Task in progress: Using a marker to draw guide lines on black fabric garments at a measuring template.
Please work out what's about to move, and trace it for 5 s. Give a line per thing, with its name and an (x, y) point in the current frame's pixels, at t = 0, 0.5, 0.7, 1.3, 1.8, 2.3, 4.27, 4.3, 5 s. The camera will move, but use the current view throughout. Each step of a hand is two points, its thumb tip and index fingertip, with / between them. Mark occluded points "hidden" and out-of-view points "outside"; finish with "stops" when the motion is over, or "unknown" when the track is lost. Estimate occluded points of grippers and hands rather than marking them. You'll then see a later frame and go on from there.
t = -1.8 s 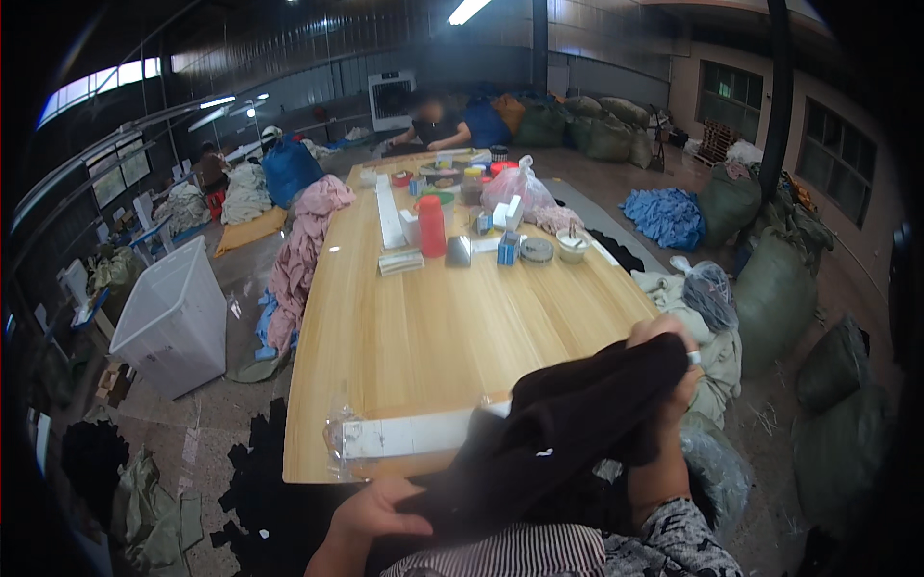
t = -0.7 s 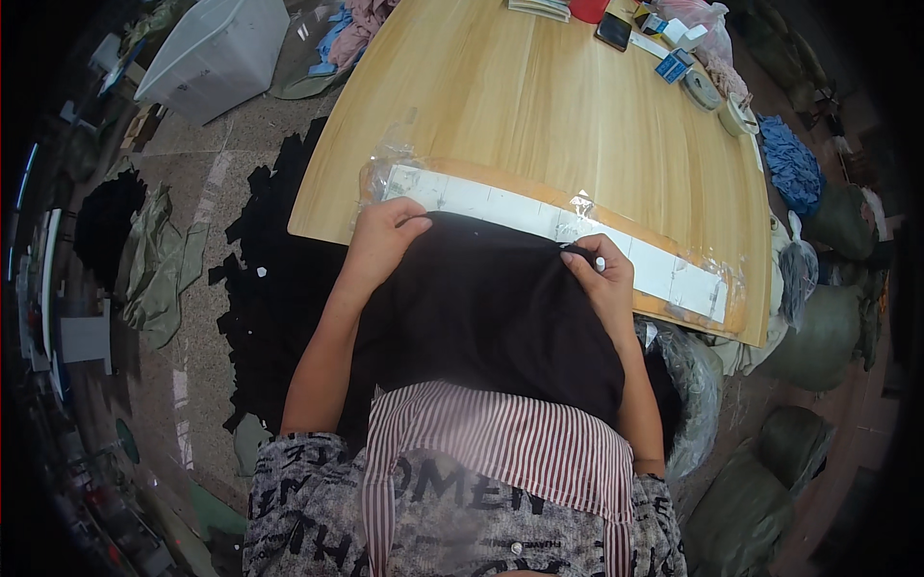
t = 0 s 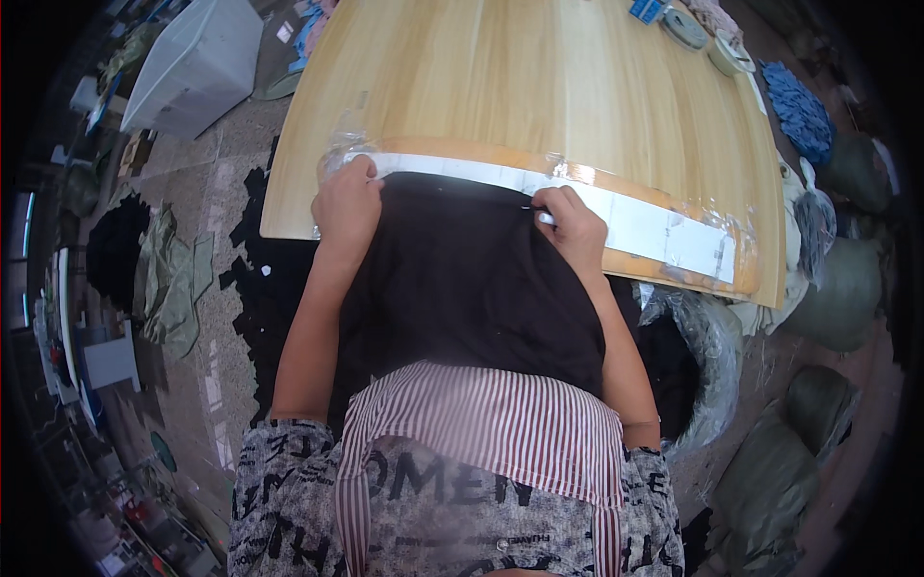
white marker pen: (544, 218) (540, 203) (548, 190) (523, 186) (523, 189) (475, 174) (773, 42) (733, 65) (842, 181)
black long-sleeved garment: (465, 274) (490, 278) (488, 273) (474, 267) (471, 269) (448, 268) (620, 30) (596, 63) (674, 64)
left hand: (378, 190)/(375, 179) (496, 233)/(511, 213) (495, 234)/(515, 213) (502, 235)/(523, 211) (503, 237)/(524, 213) (509, 239)/(523, 212) outside outside outside
right hand: (535, 217)/(538, 204) (535, 206)/(536, 196) (538, 192)/(542, 185) (514, 185)/(515, 186) (510, 185)/(519, 182) (468, 176)/(470, 171) (758, 28)/(769, 9) (714, 55)/(721, 32) (865, 154)/(859, 161)

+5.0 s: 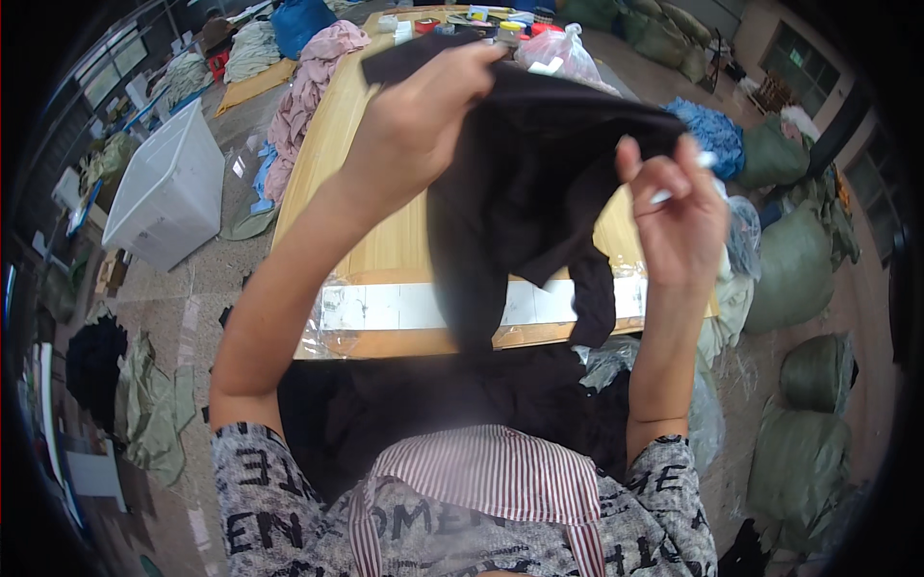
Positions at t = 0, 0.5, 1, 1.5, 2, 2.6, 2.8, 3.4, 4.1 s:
white marker pen: (679, 180) hidden outside (519, 283) (616, 66) (500, 257) (488, 300) (495, 317) (495, 313)
black long-sleeved garment: (527, 173) (709, 92) (614, 12) (524, 210) (602, 153) (554, 227) (516, 238) (502, 247) (518, 248)

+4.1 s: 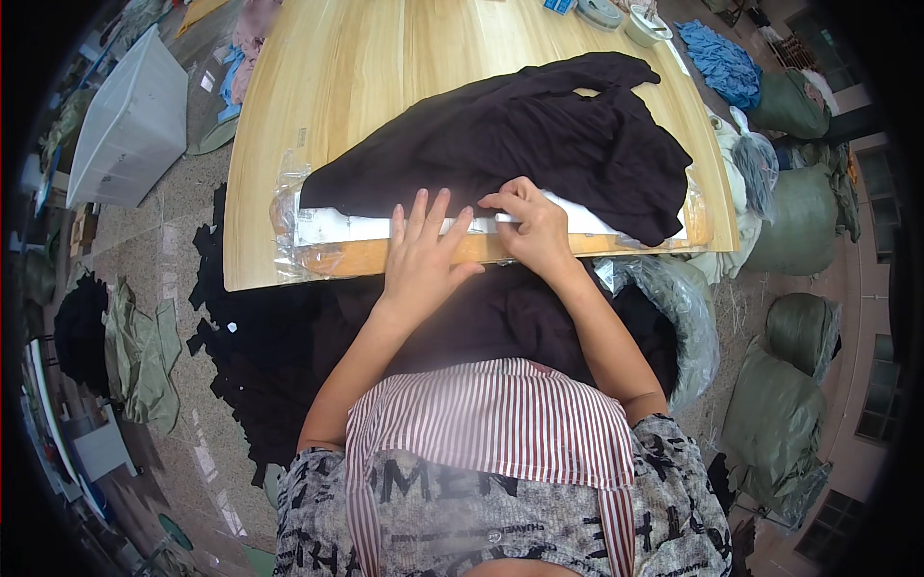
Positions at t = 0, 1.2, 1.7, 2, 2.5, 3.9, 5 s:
white marker pen: (504, 218) (453, 179) (453, 154) (571, 108) (456, 197) (686, 141) (504, 320)
black long-sleeved garment: (534, 144) (520, 140) (532, 136) (445, 99) (317, 448) hidden hidden
black long-sleeved garment: hidden hidden hidden hidden hidden (545, 262) (428, 346)
left hand: (473, 268)/(466, 213) (483, 265)/(470, 214) (470, 232)/(466, 207) (318, 59)/(320, 69) (351, 436)/(351, 436) (412, 327)/(423, 293) (356, 345)/(357, 343)
right hand: (509, 217)/(488, 200) (435, 186)/(435, 183) (454, 151)/(449, 163) (574, 92)/(556, 100) (452, 204)/(439, 212) (660, 130)/(653, 135) (488, 338)/(494, 334)

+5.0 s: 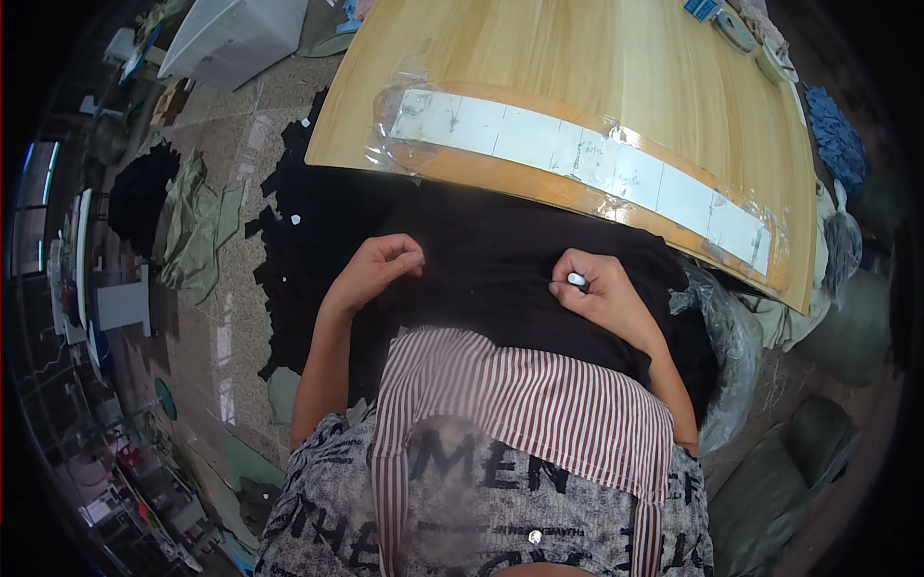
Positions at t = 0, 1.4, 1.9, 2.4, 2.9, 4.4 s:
white marker pen: (576, 280) (504, 191) (485, 262) (619, 180) (607, 172) (580, 146)
black long-sleeved garment: (491, 281) (454, 247) (393, 286) (509, 215) (506, 205) (517, 219)
left hand: (419, 257)/(421, 257) (430, 159)/(429, 173) (205, 155)/(226, 176) (442, 140)/(446, 136) (439, 117)/(441, 111) (570, 211)/(580, 168)
right hand: (554, 292)/(561, 291) (469, 219)/(462, 172) (467, 282)/(482, 283) (591, 163)/(597, 179) (595, 162)/(608, 158) (565, 142)/(569, 146)

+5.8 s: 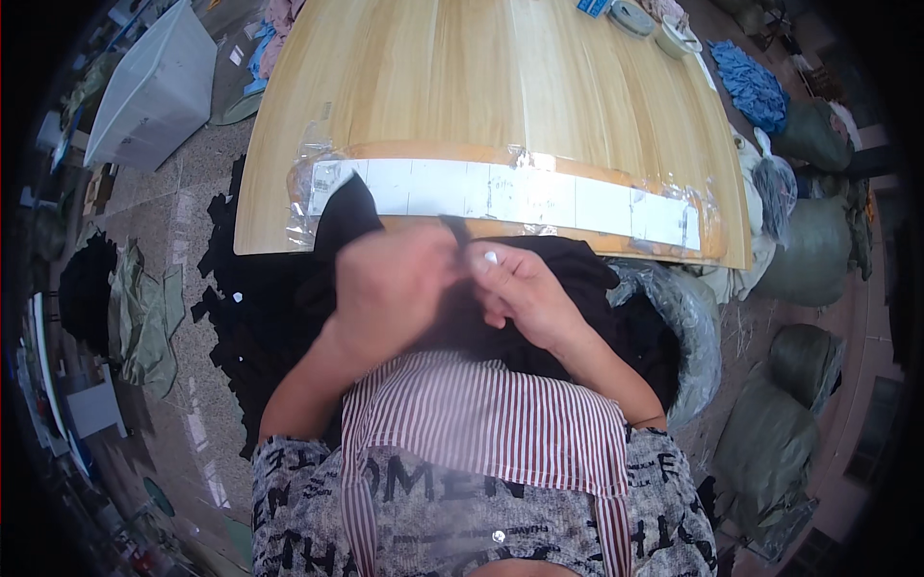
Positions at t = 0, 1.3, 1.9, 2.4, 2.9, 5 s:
white marker pen: (489, 258) (564, 64) (503, 204) (511, 205) (503, 185) (456, 151)
black long-sleeved garment: (455, 296) (525, 60) (490, 121) (503, 129) (495, 127) (224, 271)
left hand: (441, 254)/(442, 249) (340, 22)/(353, 15) (344, 190)/(346, 187) (409, 208)/(412, 189) (478, 237)/(485, 200) (282, 380)/(281, 379)
right hand: (476, 257)/(467, 275) (553, 64)/(555, 45) (511, 203)/(494, 196) (517, 208)/(504, 198) (490, 180)/(489, 185) (437, 147)/(427, 149)

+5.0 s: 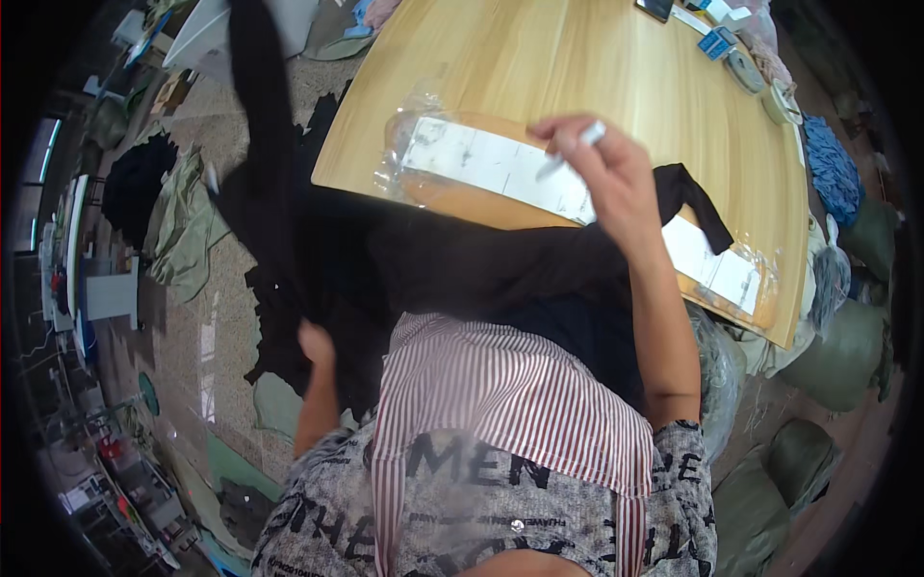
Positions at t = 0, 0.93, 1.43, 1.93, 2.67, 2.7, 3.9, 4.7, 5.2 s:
white marker pen: (573, 149) (608, 265) (612, 281) (625, 239) (586, 197) (586, 194) (578, 184) (525, 161) (603, 172)
black long-sleeved garment: (527, 267) (539, 304) (523, 316) (528, 278) (516, 247) (517, 249) (528, 258) (508, 254) (515, 259)
left hand: (305, 324)/(304, 322) (457, 292)/(453, 294) (408, 310)/(407, 295) (450, 210)/(454, 212) (438, 154)/(436, 150) (441, 153)/(439, 146) (546, 235)/(570, 218) (548, 235)/(567, 218) (527, 193)/(538, 181)
right hand: (557, 138)/(544, 136) (563, 279)/(548, 273) (569, 297)/(568, 296) (599, 228)/(596, 234) (580, 192)/(585, 188) (580, 192)/(585, 188) (568, 181)/(569, 179) (513, 165)/(514, 158) (600, 150)/(579, 157)

